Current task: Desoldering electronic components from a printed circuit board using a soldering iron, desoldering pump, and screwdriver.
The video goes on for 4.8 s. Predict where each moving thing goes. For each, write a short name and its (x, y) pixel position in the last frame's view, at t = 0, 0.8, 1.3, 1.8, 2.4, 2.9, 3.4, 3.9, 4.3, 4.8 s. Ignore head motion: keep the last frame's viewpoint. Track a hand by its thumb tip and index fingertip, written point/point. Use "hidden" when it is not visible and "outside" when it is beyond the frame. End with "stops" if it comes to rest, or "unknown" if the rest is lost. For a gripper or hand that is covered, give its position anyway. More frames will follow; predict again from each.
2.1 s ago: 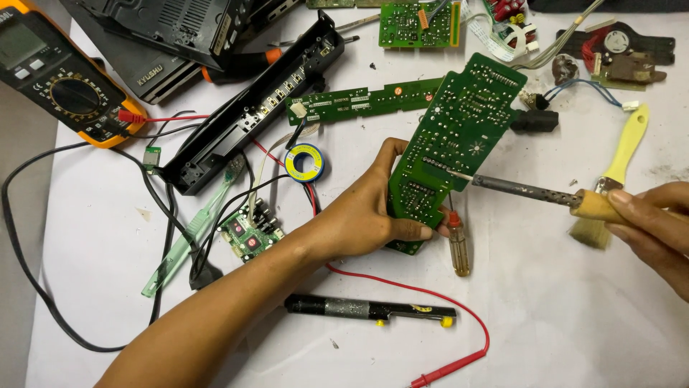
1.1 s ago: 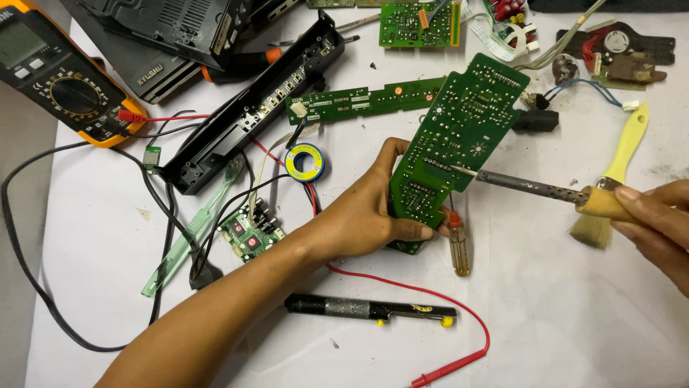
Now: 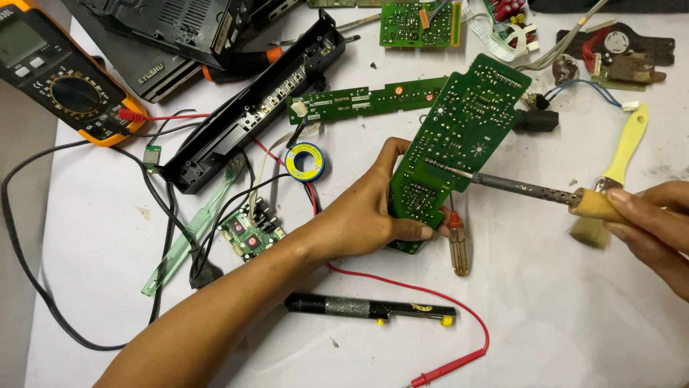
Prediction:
right hand: (614, 228)/(616, 189) (613, 228)/(614, 190) (615, 232)/(613, 191) (614, 230)/(609, 190) (616, 229)/(616, 188) (624, 227)/(632, 186) (618, 233)/(615, 189) stops

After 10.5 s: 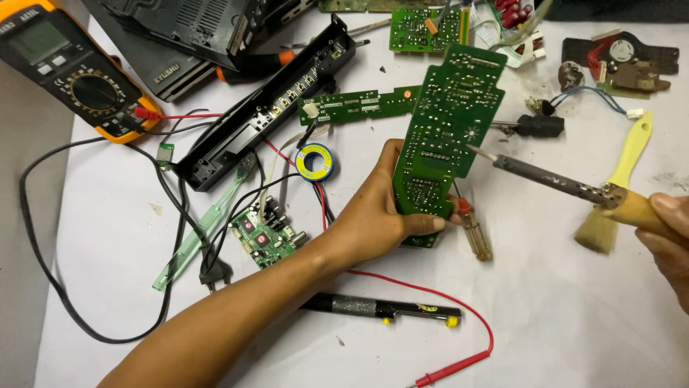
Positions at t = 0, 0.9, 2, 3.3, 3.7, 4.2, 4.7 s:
large green circuit board: (446, 140) (422, 138) (424, 137) (429, 140) stops
wooden-handled soldering iron: (603, 197) (517, 211) (520, 215) (523, 219) stops
screwdriver with clear and red handle: (470, 223) (474, 207) stops
right hand: (646, 235)/(661, 195) (550, 239)/(555, 218) (552, 249)/(557, 224) (557, 253)/(566, 217) (555, 249)/(564, 215) (553, 256)/(562, 220) (557, 258)/(566, 218)

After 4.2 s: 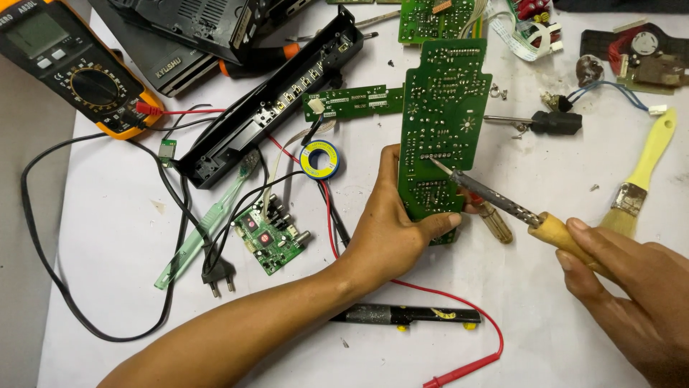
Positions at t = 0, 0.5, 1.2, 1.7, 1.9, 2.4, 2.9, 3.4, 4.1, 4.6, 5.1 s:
large green circuit board: (441, 139) (439, 138) (439, 138) (441, 138) (440, 138) (439, 139) (440, 139) (436, 136) (433, 136) stops
right hand: (567, 260)/(577, 223) (571, 262)/(582, 221) (564, 260)/(578, 225) (563, 255)/(576, 223) (562, 258)/(572, 222) (555, 261)/(567, 231) (556, 261)/(569, 233) (571, 261)/(582, 223) (562, 267)/(570, 227) (550, 269)/(556, 237) (557, 271)/(561, 223)

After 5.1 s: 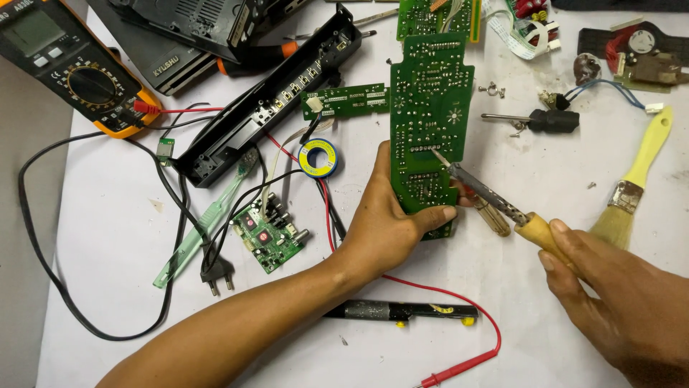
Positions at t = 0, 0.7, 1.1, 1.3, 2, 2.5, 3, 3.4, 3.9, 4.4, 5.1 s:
right hand: (555, 268)/(559, 220) (563, 267)/(575, 228) (562, 268)/(575, 229) (561, 270)/(573, 226) (557, 265)/(573, 230) (555, 264)/(572, 228) stops

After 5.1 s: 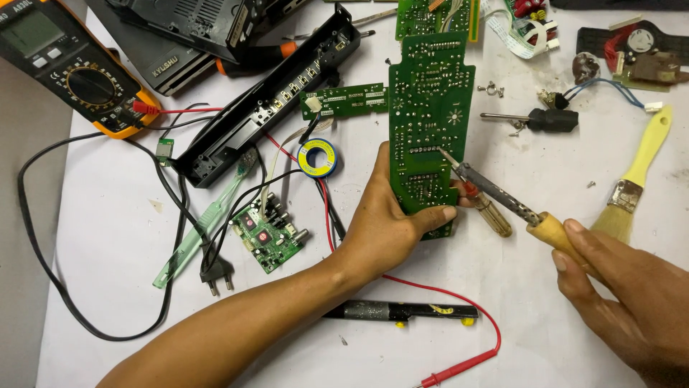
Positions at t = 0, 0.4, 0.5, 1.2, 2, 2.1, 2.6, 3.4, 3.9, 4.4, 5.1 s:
large green circuit board: (428, 131) (429, 132) (429, 132) (429, 132) (432, 134) (430, 134) (427, 140) (387, 233) (378, 233) (379, 229) (402, 177)
wooden-handled soldering iron: (534, 220) (531, 221) (535, 218) (534, 219) (539, 217) (536, 219) (590, 194) (657, 109) (687, 112) outside outside
screwdriver with clear and red handle: (484, 206) (485, 208) (485, 206) (484, 206) (485, 207) (485, 207) (483, 208) (422, 379) outside (444, 384) (498, 257)
left hand: (454, 210)/(426, 159) (455, 212)/(428, 158) (454, 211)/(429, 156) (456, 212)/(429, 157) (456, 213)/(431, 158) (456, 213)/(430, 156) (454, 215)/(429, 156) (406, 349)/(438, 289) (414, 352)/(443, 299) (424, 350)/(450, 303) (473, 230)/(415, 136)
right hand: (564, 261)/(576, 226) (564, 260)/(576, 227) (565, 260)/(579, 226) (564, 256)/(577, 228) (570, 257)/(584, 225) (568, 255)/(581, 229) (613, 254)/(640, 207) (668, 147)/(683, 130) unknown

